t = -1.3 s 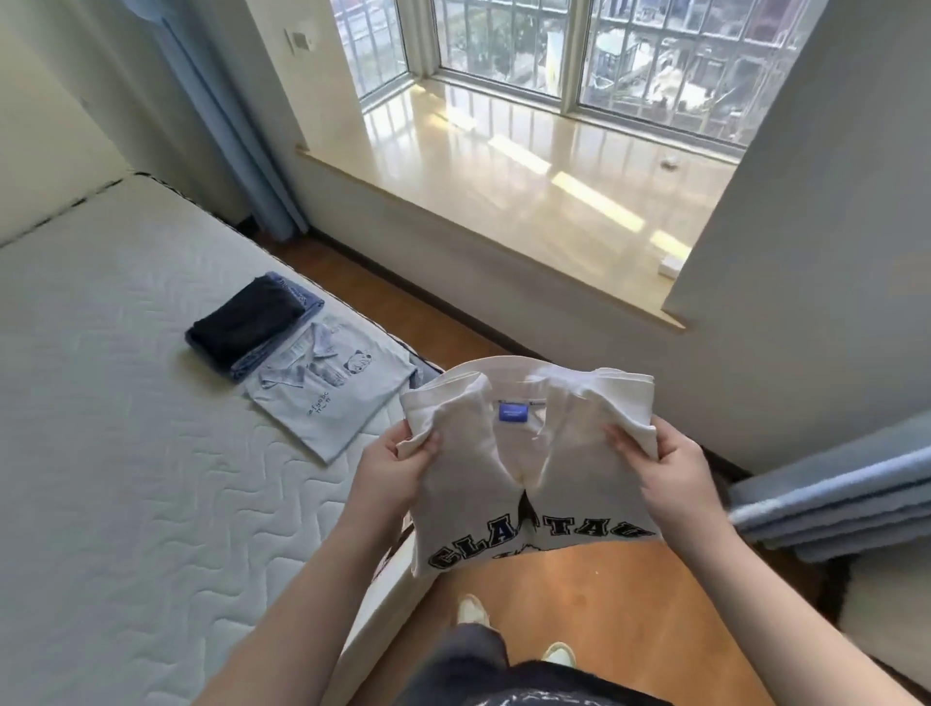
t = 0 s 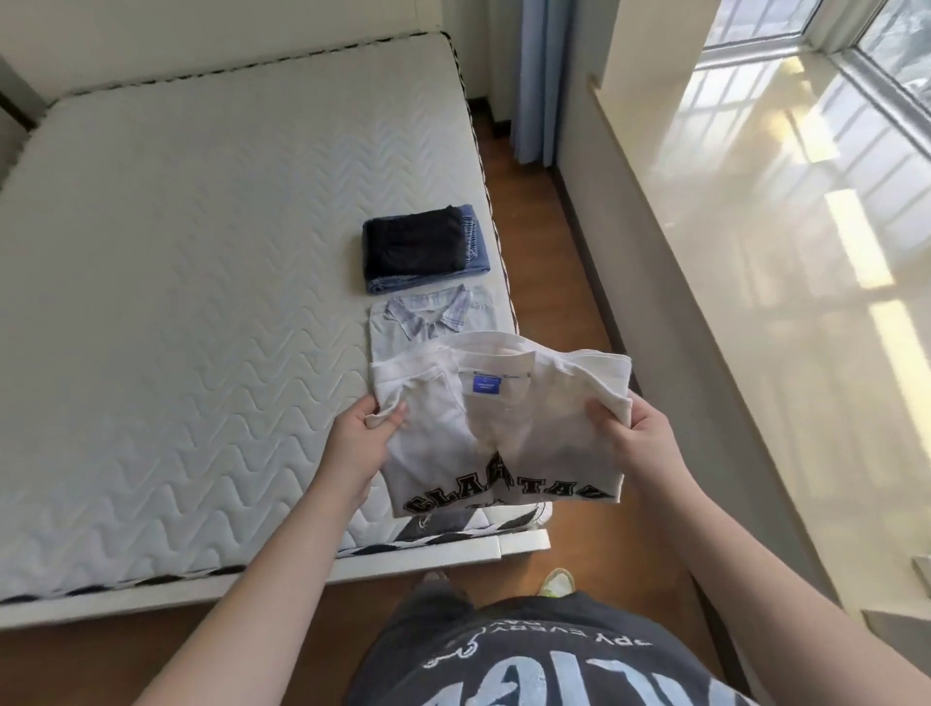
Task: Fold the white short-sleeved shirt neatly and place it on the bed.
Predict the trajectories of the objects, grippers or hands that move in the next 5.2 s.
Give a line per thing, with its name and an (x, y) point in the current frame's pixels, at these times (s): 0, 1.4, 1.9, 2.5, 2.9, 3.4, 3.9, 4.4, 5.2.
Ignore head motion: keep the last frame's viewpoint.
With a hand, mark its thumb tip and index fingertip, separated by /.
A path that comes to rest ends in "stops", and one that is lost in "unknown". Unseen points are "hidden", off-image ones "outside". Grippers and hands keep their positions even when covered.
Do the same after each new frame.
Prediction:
white folded T-shirt with black lettering: (500, 434) (425, 353) (432, 346) (436, 363) (431, 353) (435, 361) stops
left hand: (407, 407)/(407, 394) (355, 327)/(355, 321) (360, 303)/(359, 297) (372, 350)/(362, 354) (373, 402)/(371, 401) (367, 413)/(365, 414) (414, 396)/(404, 376) (413, 396)/(404, 379) (410, 326)/(400, 308)
right hand: (592, 404)/(582, 406) (481, 319)/(476, 317) (479, 286)/(476, 287) (482, 319)/(495, 315) (486, 376)/(505, 383) (501, 387)/(511, 394) (457, 395)/(463, 368) (445, 387)/(459, 365) (448, 320)/(458, 301)

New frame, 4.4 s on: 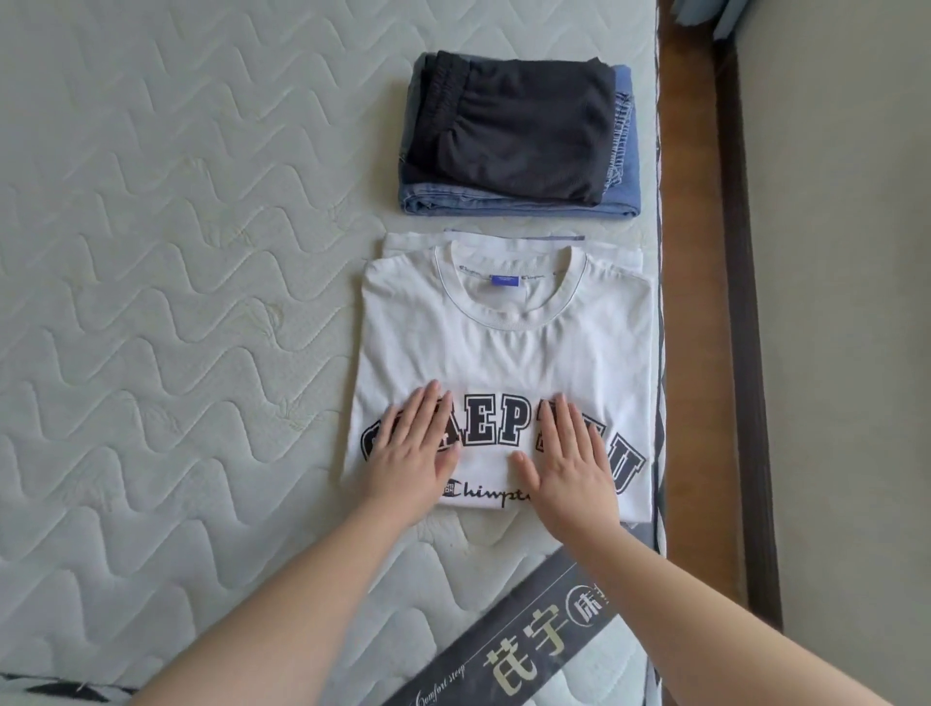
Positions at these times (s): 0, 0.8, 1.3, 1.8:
left hand: (453, 444)/(441, 398) (471, 294)/(458, 252) (437, 283)/(421, 244) (489, 421)/(470, 381)
right hand: (520, 448)/(551, 400) (546, 302)/(571, 264) (557, 284)/(578, 247) (511, 409)/(531, 370)

